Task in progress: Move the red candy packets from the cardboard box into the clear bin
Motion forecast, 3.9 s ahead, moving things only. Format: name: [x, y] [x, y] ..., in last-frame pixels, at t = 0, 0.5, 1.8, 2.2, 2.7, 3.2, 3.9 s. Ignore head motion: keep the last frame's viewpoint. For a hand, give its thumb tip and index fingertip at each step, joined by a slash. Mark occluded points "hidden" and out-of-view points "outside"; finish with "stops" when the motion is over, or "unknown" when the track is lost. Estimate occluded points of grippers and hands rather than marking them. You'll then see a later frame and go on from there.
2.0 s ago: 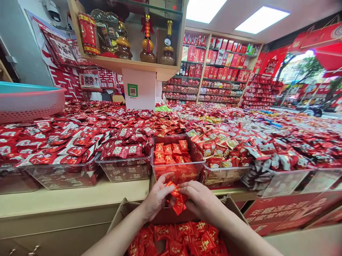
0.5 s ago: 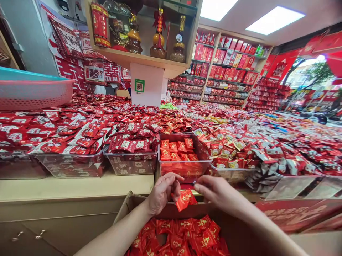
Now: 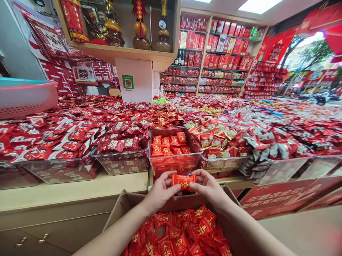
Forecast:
red candy packet: [183, 181] [177, 187] [181, 189] [178, 189] [181, 146] hidden hidden
left hand: [181, 186]/[180, 177] [178, 184]/[176, 177] [183, 197]/[180, 179] [179, 186]/[175, 178] [168, 176]/[177, 183] [170, 178]/[178, 187] [175, 182]/[179, 189]
right hand: [190, 185]/[192, 178] [186, 200]/[183, 197] [186, 186]/[187, 187] [186, 197]/[183, 195] [188, 154]/[189, 156] [182, 147]/[184, 147] [180, 155]/[180, 156]

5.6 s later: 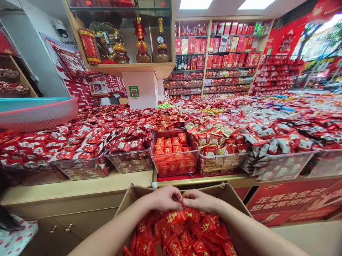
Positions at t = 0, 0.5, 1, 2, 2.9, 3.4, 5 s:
red candy packet: [189, 213] [186, 182] [183, 185] [179, 140] hidden hidden hidden
red candy packet: hidden [164, 192] [168, 196] [161, 198] [161, 199] [164, 193] [175, 192]
left hand: [182, 211]/[182, 209] [174, 179]/[175, 174] [177, 179]/[176, 185] [170, 174]/[172, 183] [172, 177]/[174, 185] [168, 173]/[169, 177] [171, 176]/[174, 180]
right hand: [182, 203]/[181, 208] [188, 178]/[184, 177] [184, 181]/[183, 181] [184, 144]/[184, 145] [179, 153]/[176, 152] [168, 174]/[176, 181] [175, 200]/[174, 196]

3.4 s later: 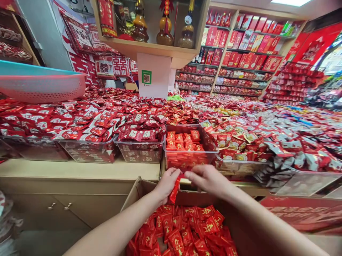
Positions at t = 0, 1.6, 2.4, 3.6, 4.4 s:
red candy packet: [175, 190] [188, 191] hidden hidden hidden
left hand: [181, 169]/[180, 174] [184, 173]/[186, 177] [188, 203]/[189, 199] stops
right hand: [185, 172]/[191, 179] [189, 200]/[185, 194] [173, 143]/[177, 154] [165, 149]/[177, 165] [167, 154]/[173, 160]

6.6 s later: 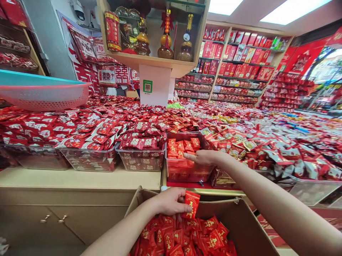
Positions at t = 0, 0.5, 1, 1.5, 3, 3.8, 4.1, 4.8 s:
red candy packet: [191, 205] [191, 193] [191, 188] [200, 160] hidden hidden hidden hidden
left hand: [194, 210]/[195, 206] [193, 194]/[194, 189] [197, 200]/[193, 187] [196, 209]/[194, 203] [196, 206]/[194, 203] [195, 206]/[193, 203] [192, 203]/[192, 196] [197, 205]/[199, 205]
right hand: [184, 157]/[197, 163] [193, 188]/[195, 187] [195, 184]/[198, 188] [203, 161]/[203, 160] [177, 156]/[179, 153] [178, 160]/[181, 158] [190, 144]/[193, 146] [175, 150]/[179, 163]

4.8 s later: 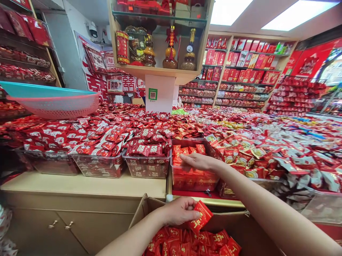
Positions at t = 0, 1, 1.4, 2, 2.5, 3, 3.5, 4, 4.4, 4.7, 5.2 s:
red candy packet: [200, 217] [190, 196] [192, 194] [202, 157] hidden hidden hidden hidden hidden hidden hidden
left hand: [204, 214]/[206, 214] [192, 189]/[191, 190] [194, 189]/[194, 187] [199, 207]/[199, 203] [196, 205]/[196, 201] [196, 205]/[197, 202] [197, 205]/[197, 201] [197, 203]/[197, 200] [198, 203]/[197, 200] [197, 203]/[196, 200] [195, 248]/[194, 245]
right hand: [181, 156]/[185, 170] [178, 164]/[182, 168] [197, 189]/[197, 192] [206, 159]/[205, 158] [185, 163]/[187, 164] [187, 165]/[189, 163] [182, 166]/[183, 165] [179, 167]/[181, 166] [179, 165]/[182, 165] [178, 153]/[182, 160] [201, 244]/[202, 247]

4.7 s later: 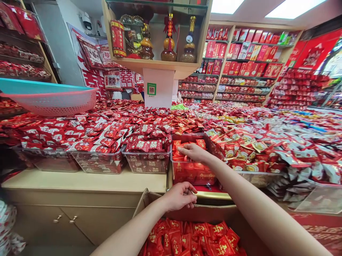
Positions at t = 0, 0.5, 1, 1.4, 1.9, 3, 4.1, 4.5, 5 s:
red candy packet: hidden hidden hidden [227, 237] [213, 209] [198, 147] hidden hidden hidden
red candy packet: hidden hidden hidden [205, 224] [200, 199] [191, 187] stops
left hand: [197, 197]/[196, 194] [196, 239]/[194, 237] outside/[187, 252] [218, 247]/[219, 224] [216, 210]/[207, 186] [198, 192]/[196, 190] stops
right hand: [177, 148]/[182, 155] [201, 236]/[202, 238] outside/[207, 241] [206, 207]/[206, 207] [214, 190]/[213, 191] [200, 151]/[203, 150] [192, 159]/[195, 160] [192, 146]/[195, 153] [199, 159]/[198, 157]

